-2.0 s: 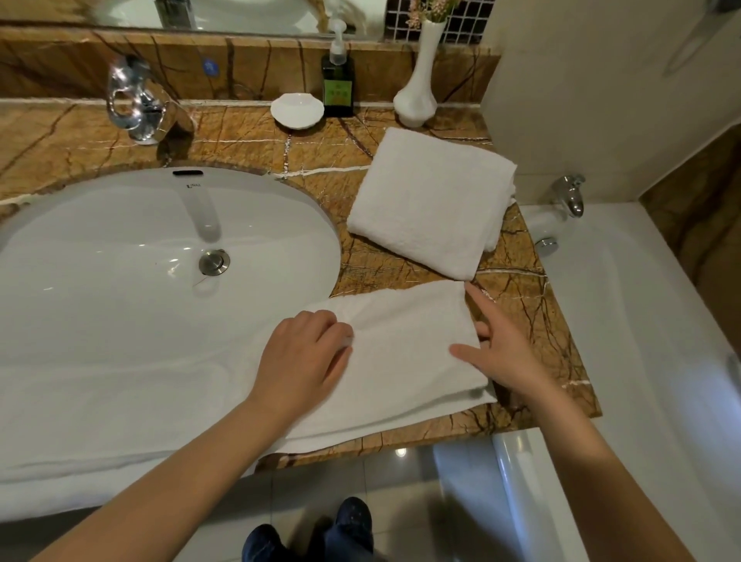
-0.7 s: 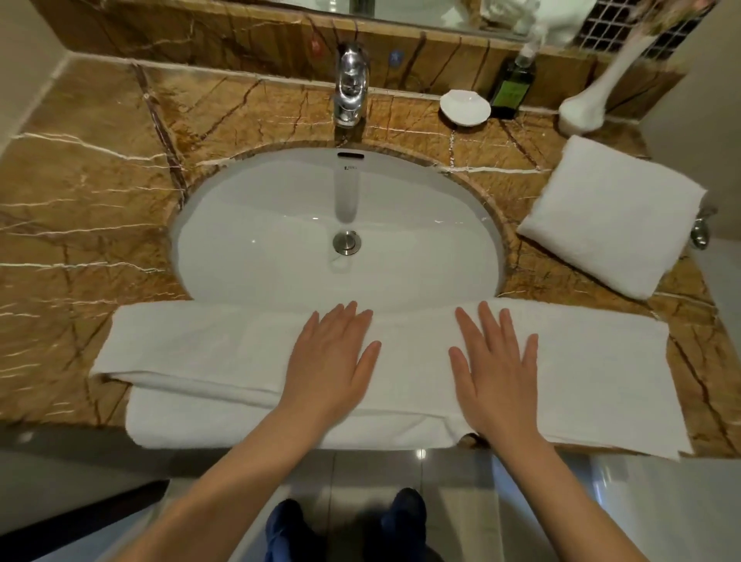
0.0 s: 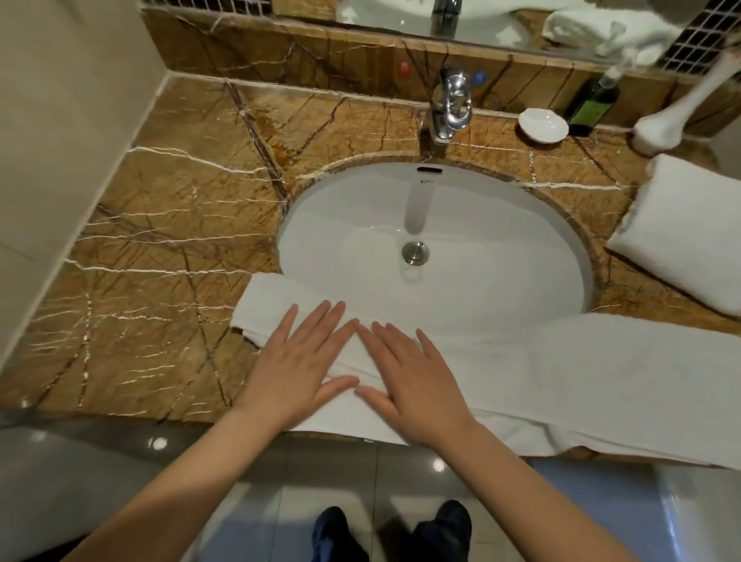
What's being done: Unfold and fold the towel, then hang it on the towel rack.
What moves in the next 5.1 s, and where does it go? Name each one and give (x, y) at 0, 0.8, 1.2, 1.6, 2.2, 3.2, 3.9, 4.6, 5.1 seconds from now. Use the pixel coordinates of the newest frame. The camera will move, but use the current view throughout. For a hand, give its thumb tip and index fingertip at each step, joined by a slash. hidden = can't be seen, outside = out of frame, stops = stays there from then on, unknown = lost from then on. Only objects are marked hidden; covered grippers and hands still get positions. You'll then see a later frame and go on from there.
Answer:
long white hand towel: (475, 380) (450, 373) (439, 368) (429, 372) (425, 365) (437, 362) (421, 365) (427, 368) (418, 374)
left hand: (356, 373)/(346, 323) (336, 348)/(342, 332) (254, 316)/(274, 294) (257, 296)/(255, 260) (266, 286)/(279, 255) (339, 316)/(343, 285) (284, 328)/(283, 287) (389, 341)/(392, 313) (366, 337)/(366, 303)
right hand: (355, 384)/(362, 326) (345, 253)/(341, 242) (320, 352)/(304, 324) (313, 371)/(295, 334) (280, 399)/(265, 353) (429, 373)/(428, 365) (470, 376)/(476, 327) (496, 406)/(488, 397) (560, 366)/(563, 326)

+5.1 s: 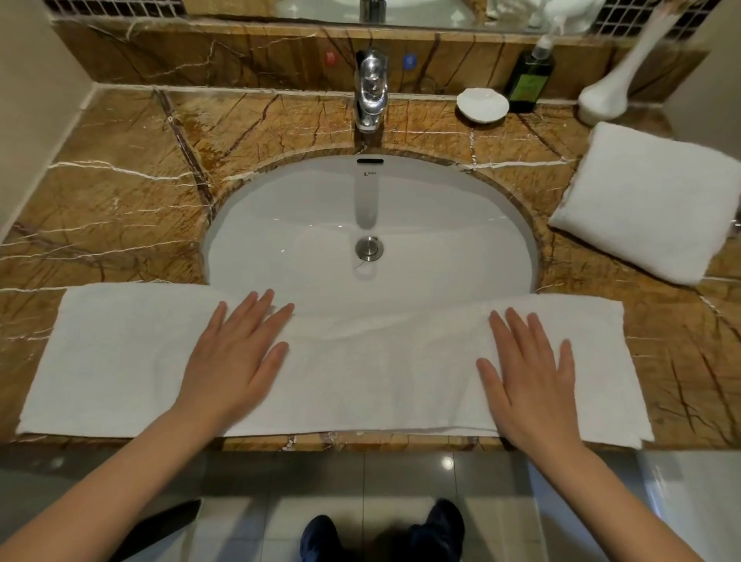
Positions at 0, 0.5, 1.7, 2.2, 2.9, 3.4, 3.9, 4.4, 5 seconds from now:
long white hand towel: (342, 373) (344, 374) (370, 374) (404, 368) (411, 380) (409, 376) (422, 376) (415, 377) (369, 382)
left hand: (282, 339)/(290, 303) (397, 403)/(409, 355) (510, 440)/(526, 387) (528, 424)/(536, 390) (567, 386)/(564, 344) (478, 357)/(463, 310) (298, 339)/(294, 305) (303, 349)/(303, 311) (211, 350)/(213, 307)
right hand: (489, 354)/(496, 311) (477, 424)/(484, 414) (588, 431)/(584, 415) (611, 421)/(601, 409) (613, 363)/(620, 318) (589, 352)/(592, 306) (454, 371)/(452, 322) (392, 369)/(399, 324) (230, 372)/(248, 316)

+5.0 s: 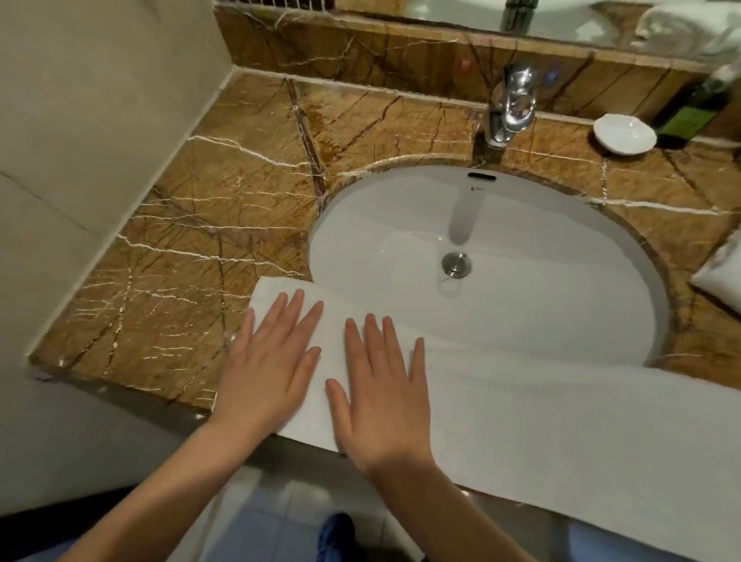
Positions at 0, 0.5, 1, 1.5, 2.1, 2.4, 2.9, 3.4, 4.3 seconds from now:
long white hand towel: (469, 417) (470, 417) (524, 427) (533, 425) (523, 417) (534, 432) (624, 425) outside hidden
left hand: (315, 345)/(319, 301) (323, 348)/(328, 304) (349, 352)/(356, 315) (556, 349)/(556, 346) (520, 376)/(514, 342) (542, 381)/(509, 356) (691, 340)/(648, 345) outside unknown
right hand: (332, 373)/(352, 319) (356, 371)/(387, 320) (389, 383)/(400, 335) (667, 470)/(650, 525) (549, 467)/(516, 511) (558, 499)/(538, 508) outside outside unknown

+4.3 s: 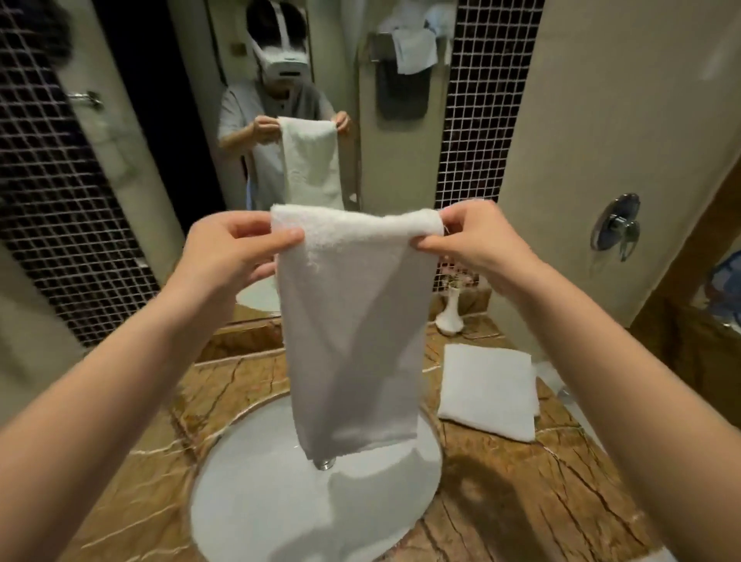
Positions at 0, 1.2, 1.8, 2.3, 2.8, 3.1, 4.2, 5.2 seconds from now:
long white hand towel: (357, 330) outside outside outside outside outside outside outside
left hand: (304, 230)/(303, 226) outside unknown
right hand: (410, 245)/(410, 233) outside outside outside outside outside outside outside

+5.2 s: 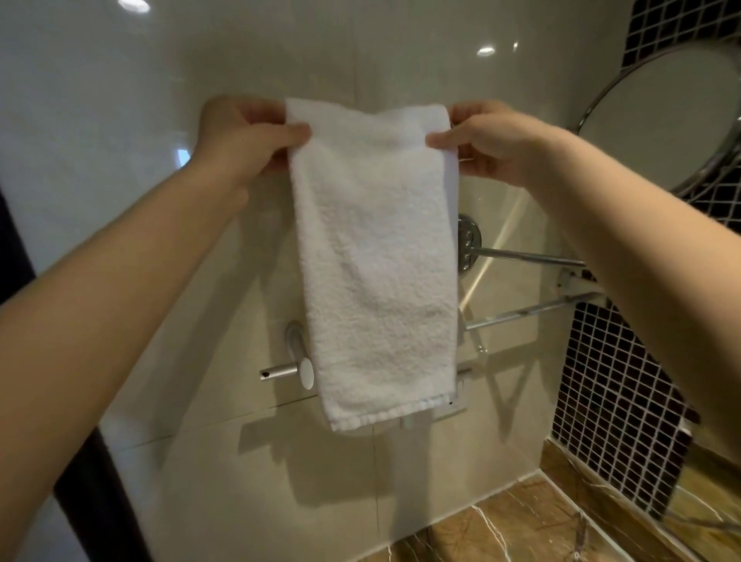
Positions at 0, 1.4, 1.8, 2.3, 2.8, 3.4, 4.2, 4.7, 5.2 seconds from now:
long white hand towel: (377, 264) (390, 411) (383, 424) (390, 439) (387, 425) (383, 429) (382, 427) (381, 422) (379, 417)
left hand: (311, 132)/(304, 120) (335, 320)/(318, 316) (332, 341)/(312, 335) (354, 359)/(353, 340) (338, 403)/(331, 396) (341, 404)/(336, 401) (346, 448)/(340, 440) (354, 493)/(346, 479) (354, 522)/(353, 523)
right hand: (429, 143)/(419, 132) (427, 312)/(431, 312) (422, 327)/(438, 327) (404, 352)/(396, 329) (427, 370)/(429, 364) (421, 374)/(420, 371) (420, 427)/(422, 415) (417, 472)/(421, 465) (423, 502)/(423, 505)

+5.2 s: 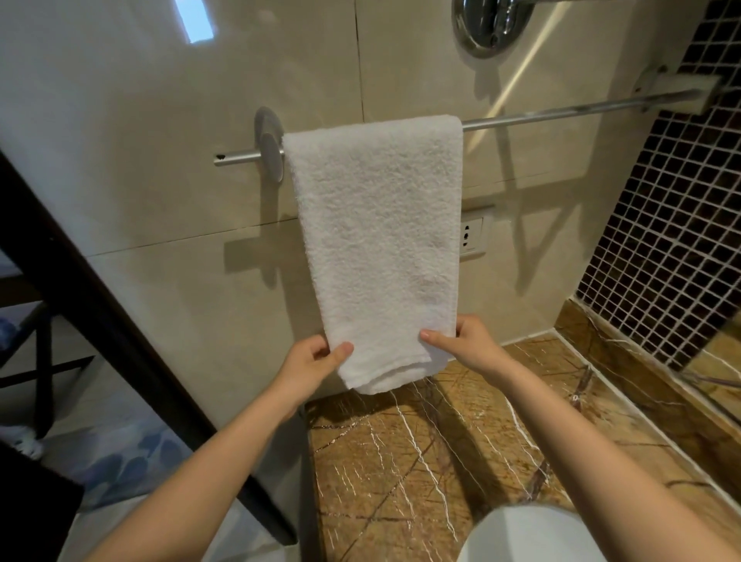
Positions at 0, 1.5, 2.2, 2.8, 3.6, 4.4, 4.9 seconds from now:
left hand: (348, 343)/(348, 345) (365, 378)/(340, 346) (360, 379)/(352, 368) (360, 385)/(357, 378) (303, 195)/(306, 174) (319, 153)/(321, 134) (329, 160)/(326, 134)
right hand: (421, 332)/(423, 337) (421, 350)/(433, 335) (421, 355)/(425, 348) (360, 388)/(359, 387) (357, 382)/(355, 381) (354, 385)/(358, 377) (364, 384)/(362, 380)

